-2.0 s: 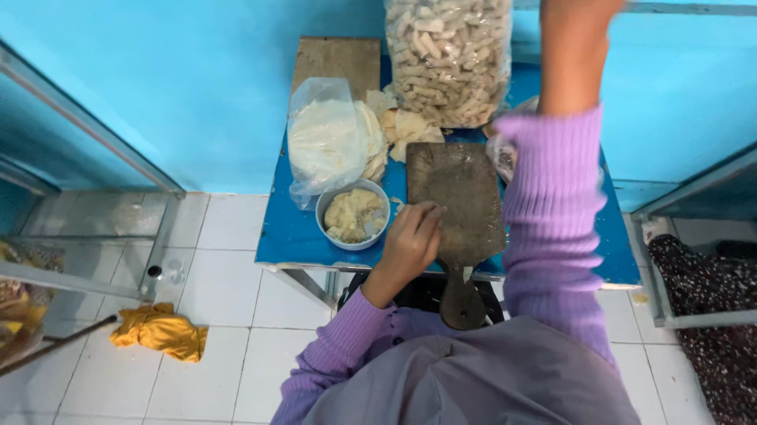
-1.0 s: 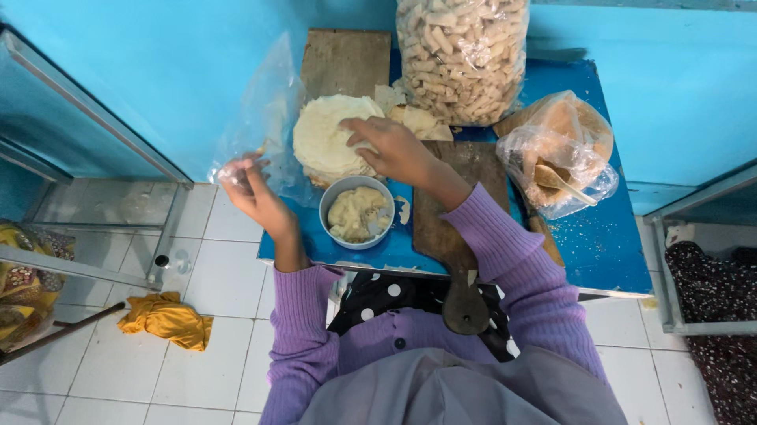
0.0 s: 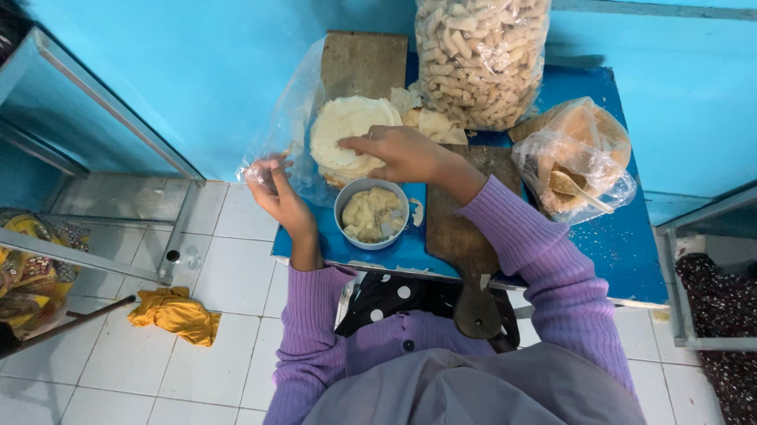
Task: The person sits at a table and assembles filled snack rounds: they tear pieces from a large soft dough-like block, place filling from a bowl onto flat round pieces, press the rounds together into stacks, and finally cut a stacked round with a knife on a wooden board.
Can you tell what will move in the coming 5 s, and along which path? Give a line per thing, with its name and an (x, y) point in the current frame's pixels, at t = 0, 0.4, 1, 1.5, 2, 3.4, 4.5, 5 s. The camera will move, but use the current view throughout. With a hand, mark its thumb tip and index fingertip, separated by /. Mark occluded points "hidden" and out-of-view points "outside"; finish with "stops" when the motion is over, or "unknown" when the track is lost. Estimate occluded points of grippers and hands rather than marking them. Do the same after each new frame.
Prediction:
clear plastic bag: (290, 130) (286, 129) (266, 146) (267, 138) (286, 151) (347, 149) stops
small bunch of round wrappers: hidden hidden (367, 130) (389, 109) (422, 77) (471, 141) (464, 139) (477, 140)
left hand: (274, 164)/(272, 163) (270, 166)/(269, 165) (234, 195)/(240, 177) (229, 198)/(236, 177) (252, 200)/(248, 175) (443, 138)/(464, 124) (451, 149)/(475, 146) (451, 166)/(460, 139)
right hand: (369, 176)/(341, 139) (368, 156)/(338, 132) (382, 155)/(349, 109) (386, 100)/(350, 54) (443, 38)/outside (482, 177)/(505, 127) (473, 175)/(495, 145) (528, 141)/(551, 113)

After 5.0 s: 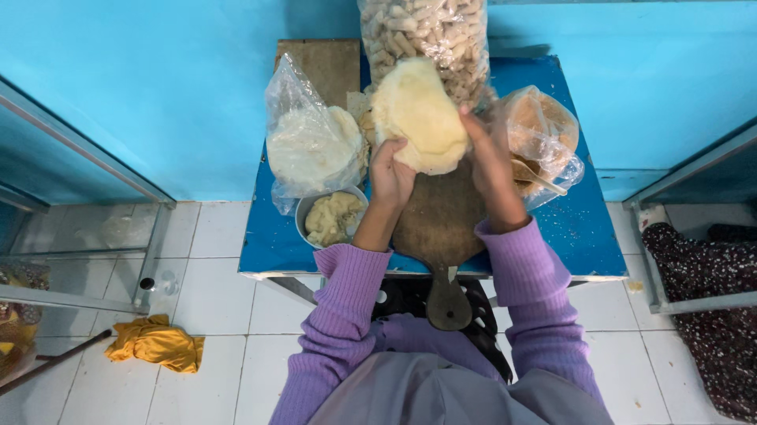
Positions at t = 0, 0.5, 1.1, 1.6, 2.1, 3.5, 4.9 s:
small bunch of round wrappers: (420, 116) (472, 156) (427, 126) (430, 141) (403, 137) (382, 143) (428, 143)
thin round wrapper: hidden hidden hidden hidden (512, 121) (448, 185) (435, 194)
left hand: (401, 141)/(407, 117) (449, 145)/(457, 134) (406, 129)/(426, 121) (414, 133)/(415, 130) (366, 132)/(359, 119) (353, 140)/(344, 126) (418, 141)/(425, 122)
right hand: (462, 110)/(480, 84) (465, 130)/(504, 69) (424, 142)/(459, 98) (459, 127)/(468, 93) (568, 106)/(588, 96) (447, 177)/(446, 147) (438, 140)/(458, 106)

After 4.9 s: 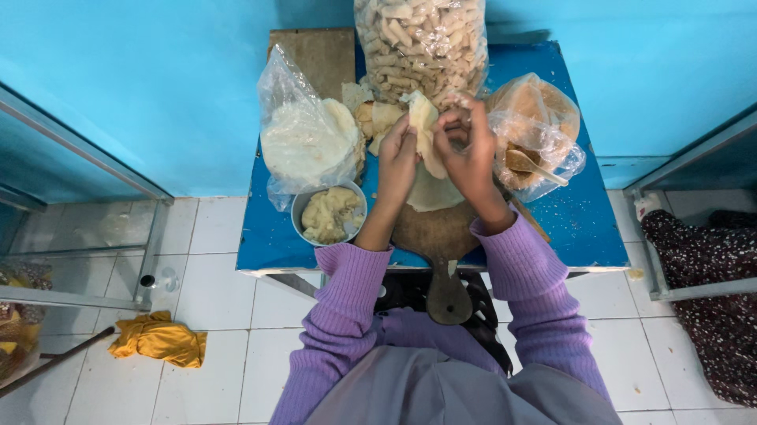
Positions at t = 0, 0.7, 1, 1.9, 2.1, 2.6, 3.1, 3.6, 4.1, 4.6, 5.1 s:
small bunch of round wrappers: (425, 132) (418, 130) (420, 130) (400, 122) (386, 130) (372, 134) (371, 135) (371, 135) (374, 133) (402, 119) (409, 124)
thin round wrapper: hidden hidden hidden (459, 118) (470, 113) (457, 124) (424, 172) (428, 181) stops
left hand: (414, 131)/(421, 111) (396, 127)/(406, 109) (400, 132)/(408, 117) (367, 126)/(373, 114) (346, 133)/(346, 117) (333, 138)/(336, 125) (331, 138)/(336, 124) (334, 138)/(337, 123) (339, 135)/(341, 121) (372, 124)/(377, 104) (399, 127)/(398, 100)
right hand: (434, 129)/(454, 93) (444, 121)/(463, 84) (429, 133)/(454, 89) (464, 113)/(470, 85) (493, 108)/(505, 76) (459, 117)/(481, 73) (440, 192)/(415, 153) (430, 178)/(417, 154) (419, 147)/(403, 122) (423, 139)/(452, 91) (417, 138)/(429, 97)

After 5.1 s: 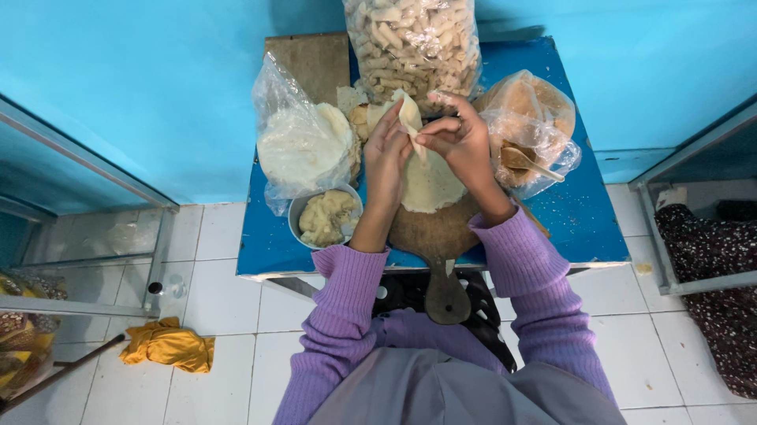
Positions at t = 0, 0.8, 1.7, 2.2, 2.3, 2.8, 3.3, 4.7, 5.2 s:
small bunch of round wrappers: (410, 124) (406, 136) (375, 139) (354, 139) (359, 140) (416, 209) (438, 226) stops
thin round wrapper: hidden (441, 115) (455, 127) (475, 139) (460, 181) (452, 137) (441, 174) (435, 154) (434, 156)
left hand: (401, 127)/(400, 100) (391, 130)/(379, 113) (346, 136)/(332, 136) (339, 140)/(329, 143) (339, 141)/(329, 143) (418, 176)/(426, 161) (455, 168)/(439, 149) (424, 196)/(425, 185) (425, 227)/(408, 211)
right hand: (419, 139)/(431, 97) (471, 112)/(480, 88) (492, 103)/(528, 65) (495, 111)/(509, 72) (466, 151)/(466, 97) (470, 125)/(494, 67) (471, 157)/(464, 93) (438, 133)/(427, 109) (437, 127)/(429, 111)

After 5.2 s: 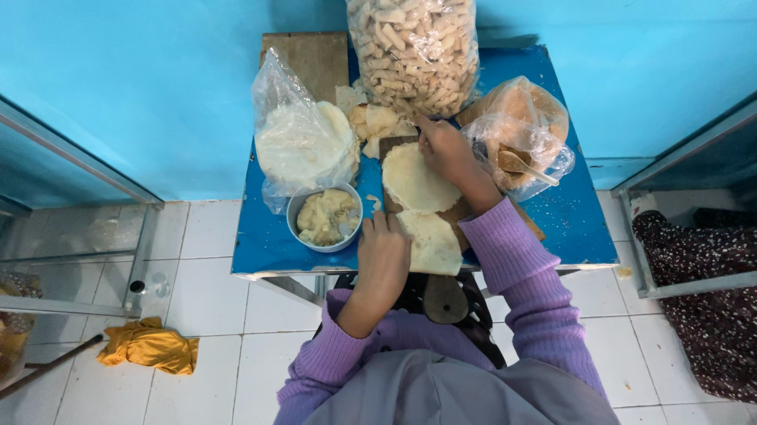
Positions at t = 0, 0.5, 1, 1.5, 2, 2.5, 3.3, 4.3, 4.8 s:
small bunch of round wrappers: (429, 244) (430, 245) (401, 238) (437, 248) (370, 252) (314, 269) (357, 265) (413, 208) (408, 235)
thin round wrapper: hidden hidden hidden hidden (479, 243) (466, 164) (440, 155) hidden hidden
left hand: (411, 240)/(394, 223) (408, 234)/(397, 226) (421, 246)/(428, 239) (421, 255)/(408, 239) (318, 256)/(308, 244) (280, 281)/(274, 267) (339, 274)/(332, 258) (391, 197)/(391, 177) (341, 219)/(329, 195)
right hand: (426, 139)/(418, 122) (431, 163)/(430, 138) (431, 260)/(465, 211) (459, 237)/(471, 201) (522, 218)/(537, 202) (493, 138)/(497, 110) (445, 191)/(435, 173) (434, 170)/(439, 144) (423, 181)/(426, 158)

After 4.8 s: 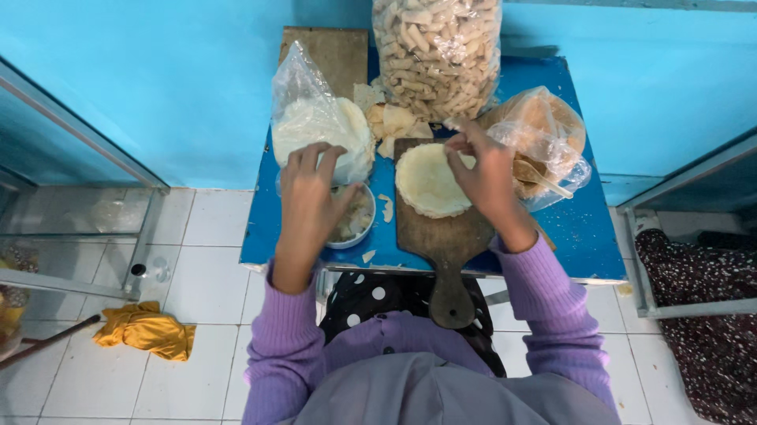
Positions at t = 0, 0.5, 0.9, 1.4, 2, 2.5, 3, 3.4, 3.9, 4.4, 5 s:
clear plastic bag: (310, 116) (313, 118) (257, 137) (279, 153) (304, 166) (328, 151) (331, 143) (313, 154) (303, 155) (297, 165) (299, 179)
small bunch of round wrappers: hidden hidden hidden hidden (358, 171) (378, 135) (378, 141) (366, 173) (388, 164) (374, 169) (392, 162)
left hand: (351, 185)/(339, 154) (335, 172)/(332, 168) (250, 159)/(249, 158) (275, 175)/(272, 172) (305, 190)/(304, 188) (327, 183)/(323, 175) (328, 178)/(326, 171) (302, 184)/(301, 177) (296, 190)/(291, 178) (322, 205)/(316, 191) (370, 192)/(376, 186)
right hand: (449, 149)/(455, 121) (380, 154)/(366, 120) (361, 176)/(321, 133) (355, 201)/(322, 170) (378, 177)/(353, 146) (399, 123)/(401, 78) (389, 141)/(380, 99) (386, 185)/(358, 137) (351, 211)/(324, 153) (377, 162)/(358, 131) (405, 145)/(395, 116)

